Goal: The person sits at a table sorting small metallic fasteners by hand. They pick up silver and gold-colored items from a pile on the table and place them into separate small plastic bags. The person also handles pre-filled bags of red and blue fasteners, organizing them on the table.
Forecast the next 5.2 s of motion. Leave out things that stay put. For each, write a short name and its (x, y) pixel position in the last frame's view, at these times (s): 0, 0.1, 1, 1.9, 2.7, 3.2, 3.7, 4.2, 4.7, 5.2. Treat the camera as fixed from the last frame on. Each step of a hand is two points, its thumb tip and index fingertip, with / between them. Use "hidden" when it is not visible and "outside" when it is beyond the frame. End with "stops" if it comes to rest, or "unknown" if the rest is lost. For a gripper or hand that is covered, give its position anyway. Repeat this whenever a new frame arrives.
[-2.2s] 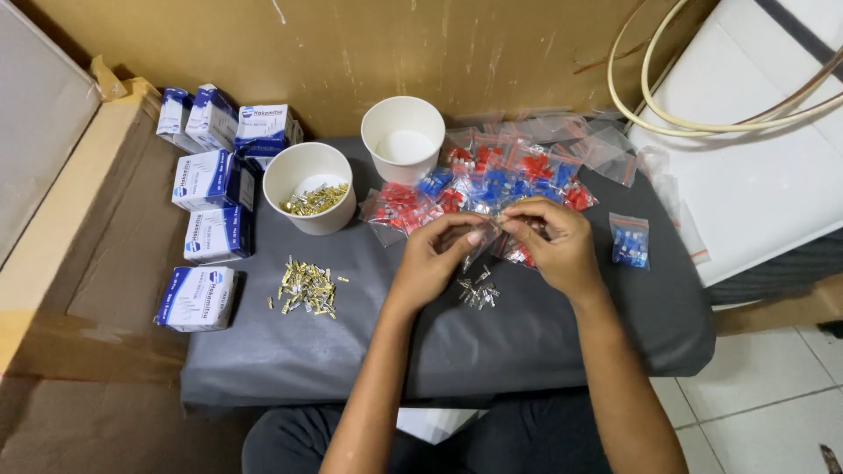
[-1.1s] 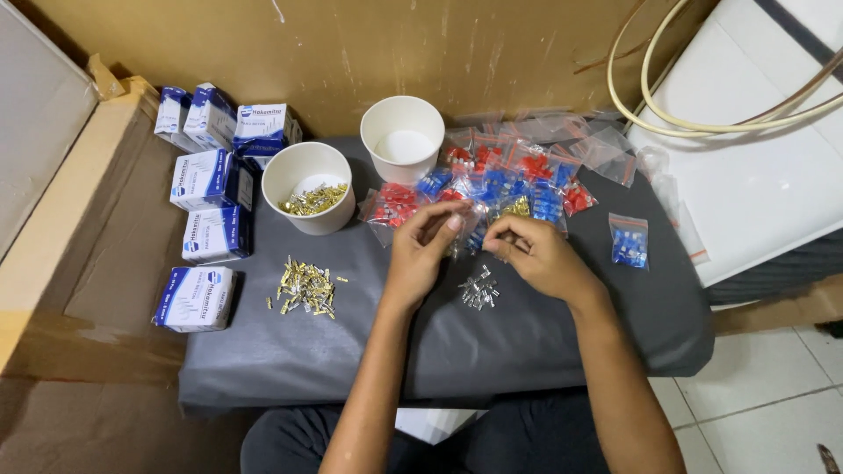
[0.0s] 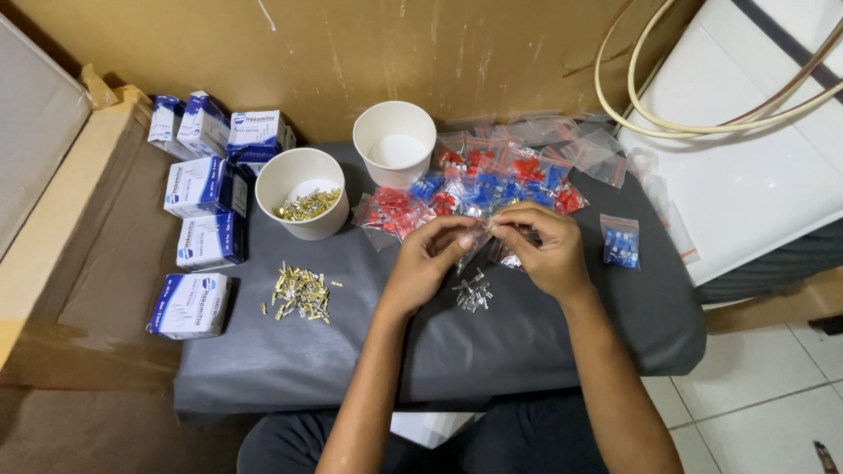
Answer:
small clear zip bag: (472, 245) (472, 245) (448, 234) (476, 240) (472, 243) (451, 230) (454, 233) (472, 241) (474, 245) (449, 231)
left hand: (475, 240)/(476, 217) (475, 241)/(476, 218) (447, 221)/(449, 207) (478, 242)/(476, 215) (471, 237)/(472, 220) (448, 219)/(449, 205) (452, 221)/(453, 206) (474, 238)/(473, 217) (477, 241)/(476, 220) (446, 219)/(448, 204)
right hand: (489, 230)/(494, 224) (491, 230)/(496, 220) (484, 303)/(477, 286) (512, 222)/(518, 213) (503, 219)/(497, 218) (474, 285)/(468, 277) (474, 259)/(475, 263) (505, 219)/(512, 211) (489, 231)/(487, 227) (474, 258)/(472, 241)

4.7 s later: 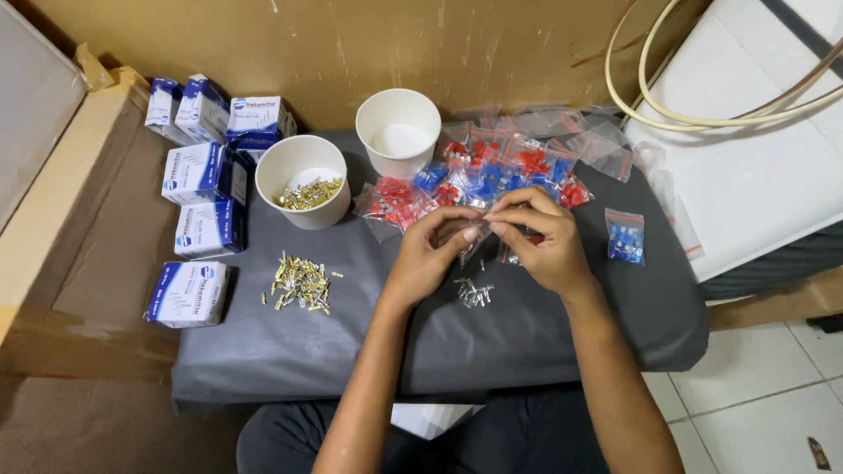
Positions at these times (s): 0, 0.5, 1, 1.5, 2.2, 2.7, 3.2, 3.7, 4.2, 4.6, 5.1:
small clear zip bag: (476, 237) (450, 223) (450, 223) (453, 226) (470, 232) (473, 235) (463, 226) (463, 228) (467, 230) (478, 238) (478, 242)
left hand: (478, 234)/(477, 212) (447, 210)/(450, 195) (448, 210)/(449, 196) (451, 212)/(452, 198) (468, 227)/(470, 210) (473, 231)/(474, 211) (461, 218)/(462, 203) (459, 220)/(461, 205) (468, 226)/(467, 208) (481, 236)/(478, 212) (490, 248)/(481, 218)
right hand: (491, 223)/(489, 219) (475, 250)/(474, 234) (462, 284)/(462, 276) (468, 246)/(472, 249) (495, 209)/(493, 210) (490, 215)/(489, 215) (486, 235)/(493, 224) (490, 300)/(493, 289) (492, 226)/(494, 216) (496, 214)/(504, 213) (490, 224)/(492, 219)

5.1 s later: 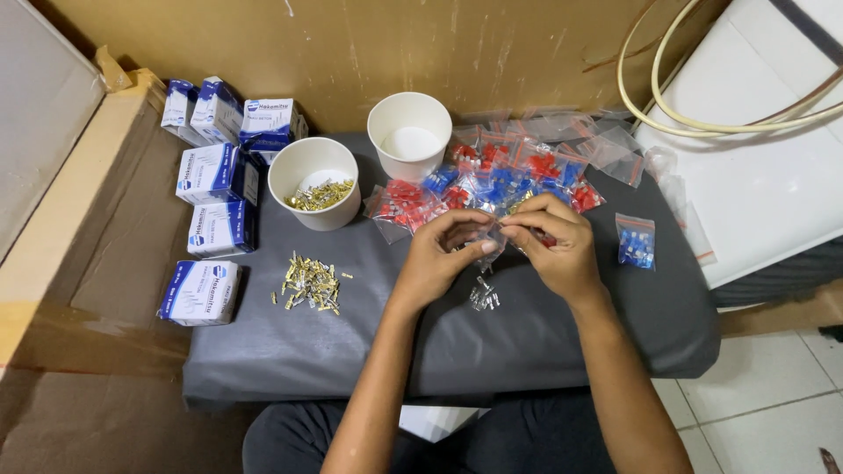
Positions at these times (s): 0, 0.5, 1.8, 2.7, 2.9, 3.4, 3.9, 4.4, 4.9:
small clear zip bag: (489, 244) (466, 224) (484, 240) (471, 227) (472, 228) (482, 238) (485, 243) (461, 223) (465, 225)
small silver fastener: (490, 270) (490, 270) (490, 270) (487, 266) (489, 269) (508, 220) (500, 220) hidden hidden
left hand: (500, 250)/(492, 220) (467, 217)/(462, 201) (489, 239)/(487, 218) (470, 218)/(468, 204) (472, 219)/(470, 205) (487, 234)/(486, 215) (491, 241)/(491, 220) (458, 213)/(460, 197) (464, 216)/(465, 200)
right hand: (502, 227)/(504, 222) (493, 242)/(498, 242) (505, 220)/(514, 220) (489, 273)/(488, 260) (487, 276)/(489, 269) (509, 219)/(512, 215) (505, 222)/(505, 221) (480, 277)/(479, 270) (475, 295)/(477, 294)

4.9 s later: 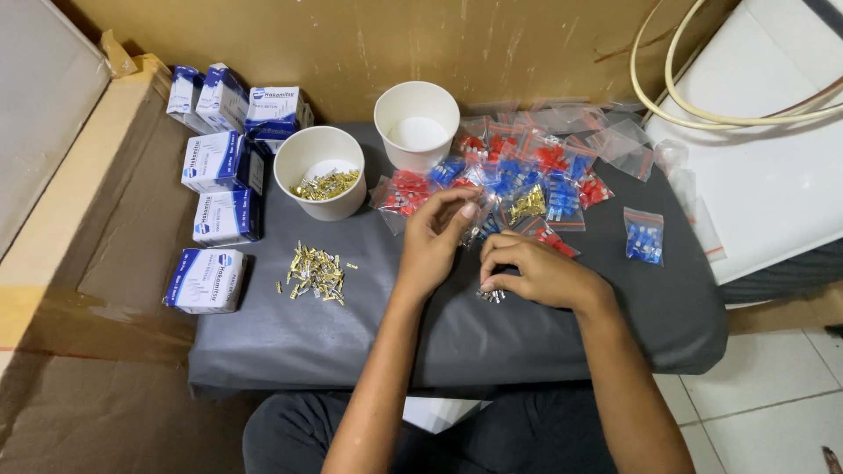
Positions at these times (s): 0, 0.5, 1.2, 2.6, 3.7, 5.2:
small clear zip bag: (476, 217) (484, 221) (492, 230) (482, 222) (496, 235) (496, 236)
left hand: (475, 208)/(476, 191) (485, 214)/(485, 196) (496, 227)/(495, 208) (481, 215)/(480, 199) (500, 231)/(501, 213) (501, 235)/(501, 215)
right hand: (484, 288)/(486, 286) (505, 232)/(506, 233) (520, 214)/(518, 209) (488, 285)/(494, 284) (537, 208)/(542, 210) (515, 222)/(525, 209)

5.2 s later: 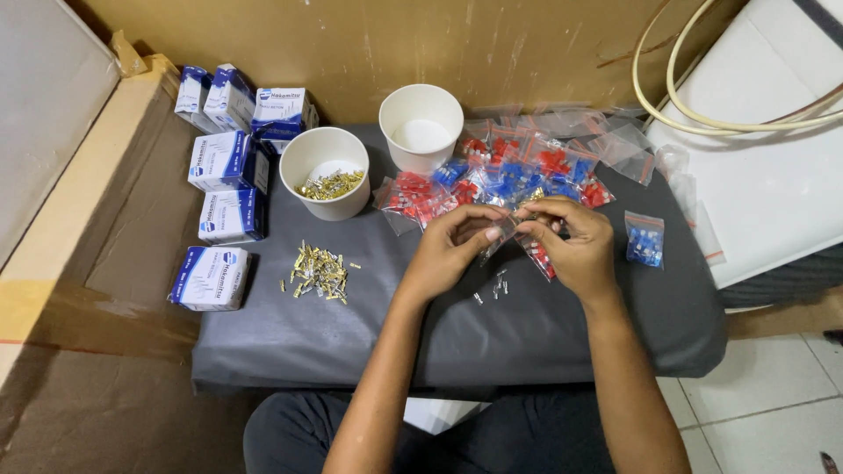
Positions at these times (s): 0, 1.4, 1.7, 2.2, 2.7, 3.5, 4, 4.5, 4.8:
small clear zip bag: (497, 236) (491, 230) (494, 234) (479, 221) (483, 224) (498, 235) (498, 240) (479, 223) (483, 224)
left hand: (502, 235)/(502, 215) (493, 224)/(493, 207) (499, 230)/(499, 209) (477, 213)/(475, 197) (483, 215)/(481, 200) (501, 234)/(500, 213) (503, 237)/(503, 216) (479, 213)/(480, 199) (480, 214)/(482, 200)
right hand: (515, 222)/(525, 209) (523, 210)/(535, 209) (509, 218)/(514, 216) (492, 303)/(491, 284) (491, 273)/(496, 274) (530, 209)/(535, 206) (512, 227)/(514, 221) (501, 248)/(504, 216) (495, 277)/(497, 271)

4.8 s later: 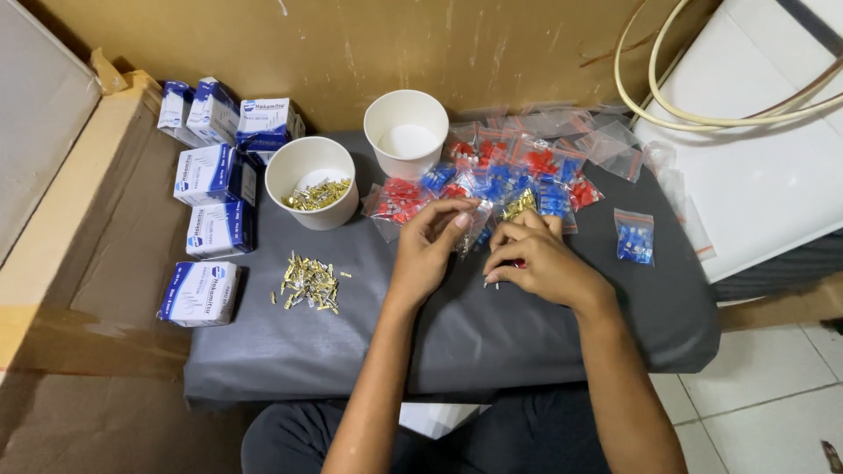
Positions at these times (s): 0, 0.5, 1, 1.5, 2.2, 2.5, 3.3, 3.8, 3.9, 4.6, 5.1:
small clear zip bag: (472, 228) (474, 228) (488, 240) (487, 240) (491, 244) (489, 241) (473, 229) (487, 240) (489, 242) (490, 246) (475, 236)
small silver fastener: (485, 284) (485, 284) (485, 284) (485, 284) (485, 284) (485, 284) (491, 286) (513, 220) (511, 220) (502, 227) hidden
left hand: (468, 218)/(470, 205) (470, 220)/(472, 207) (490, 239)/(493, 222) (491, 240)/(493, 222) (494, 244)/(494, 224) (492, 241)/(491, 221) (471, 221)/(469, 205) (489, 237)/(484, 215) (492, 243)/(489, 218) (498, 249)/(492, 219) (493, 245)/(477, 210)
right hand: (486, 280)/(488, 274) (492, 250)/(495, 253) (518, 214)/(521, 219) (505, 225)/(505, 222) (507, 225)/(511, 223) (516, 212)/(514, 211) (489, 290)/(493, 284) (514, 220)/(524, 219) (511, 219)/(524, 218) (504, 228)/(514, 226) (488, 252)/(497, 233)

